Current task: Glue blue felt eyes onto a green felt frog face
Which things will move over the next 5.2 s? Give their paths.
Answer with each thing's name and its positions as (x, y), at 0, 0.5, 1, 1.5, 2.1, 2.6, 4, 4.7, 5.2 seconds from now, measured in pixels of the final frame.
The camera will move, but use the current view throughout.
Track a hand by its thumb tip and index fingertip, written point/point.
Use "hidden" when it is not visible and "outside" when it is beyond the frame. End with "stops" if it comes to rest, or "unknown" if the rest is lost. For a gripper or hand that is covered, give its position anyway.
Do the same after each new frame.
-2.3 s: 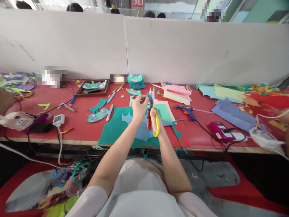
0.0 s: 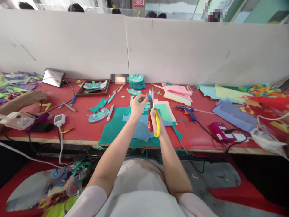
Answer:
scissors with red and yellow handles: (153, 113) (153, 113) (153, 113) (153, 113) (154, 113) (154, 114) (155, 114) (155, 115) (160, 113)
right hand: (152, 111)/(148, 113) (151, 110)/(148, 112) (152, 109)/(149, 113) (153, 109)/(149, 113) (152, 109)/(149, 113) (152, 110)/(149, 115) (153, 111)/(150, 115) (152, 111)/(151, 116) (155, 111)/(159, 110)

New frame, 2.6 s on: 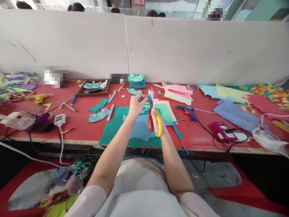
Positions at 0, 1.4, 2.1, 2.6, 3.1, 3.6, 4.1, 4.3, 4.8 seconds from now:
scissors with red and yellow handles: (154, 113) (155, 114) (155, 114) (160, 113) (162, 113) (158, 110) (153, 112) stops
small blue felt eye piece: (149, 98) (150, 99) (150, 99) (148, 99) (147, 106) (148, 97) stops
left hand: (146, 98)/(147, 99) (148, 100)/(148, 101) (148, 99)/(148, 101) (147, 99)/(147, 100) (147, 105)/(148, 106) (147, 97)/(148, 98) stops
right hand: (152, 109)/(150, 114) (153, 110)/(150, 115) (153, 110)/(151, 116) (155, 111)/(159, 110) (163, 116)/(164, 111) (153, 109)/(156, 105) (151, 109)/(148, 109) stops

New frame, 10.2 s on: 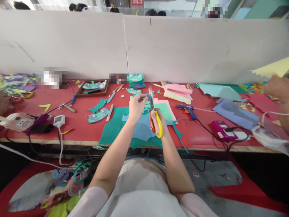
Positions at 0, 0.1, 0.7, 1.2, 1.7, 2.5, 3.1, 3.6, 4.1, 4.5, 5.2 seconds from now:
scissors with red and yellow handles: (154, 113) (155, 113) (156, 113) (162, 110) (166, 117) (171, 117) stops
small blue felt eye piece: (149, 97) (149, 97) (148, 98) (146, 107) (147, 109) (147, 104) stops
left hand: (147, 98)/(148, 98) (147, 98)/(148, 98) (147, 98)/(147, 99) (146, 105)/(146, 106) (146, 107)/(146, 108) (147, 103)/(147, 104) (148, 103)/(148, 107) (146, 103)/(146, 106) (146, 105)/(146, 107) stops

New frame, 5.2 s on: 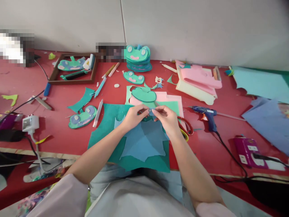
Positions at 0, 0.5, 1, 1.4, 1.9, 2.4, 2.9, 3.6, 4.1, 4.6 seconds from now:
left hand: (151, 110)/(151, 112) (150, 111)/(150, 114) (149, 109)/(148, 115) (147, 107)/(145, 116) stops

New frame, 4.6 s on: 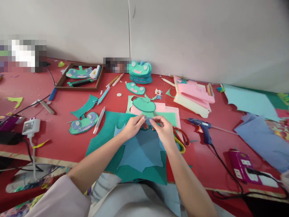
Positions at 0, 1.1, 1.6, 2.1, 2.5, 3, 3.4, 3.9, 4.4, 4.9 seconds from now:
left hand: (146, 117)/(147, 126) (148, 120)/(148, 122) (147, 119)/(147, 120) (147, 118)/(148, 121) (148, 119)/(149, 119) (146, 116)/(146, 120) (145, 116)/(146, 122) (145, 117)/(145, 119) (146, 117)/(145, 121) (148, 119)/(148, 121)
right hand: (151, 120)/(152, 121) (151, 121)/(151, 122) (151, 120)/(152, 121) (153, 119)/(152, 120) (154, 119)/(153, 119) (154, 120)/(152, 118) (153, 121)/(151, 118) (154, 119)/(153, 111) (155, 118)/(151, 119) (153, 119)/(152, 118)

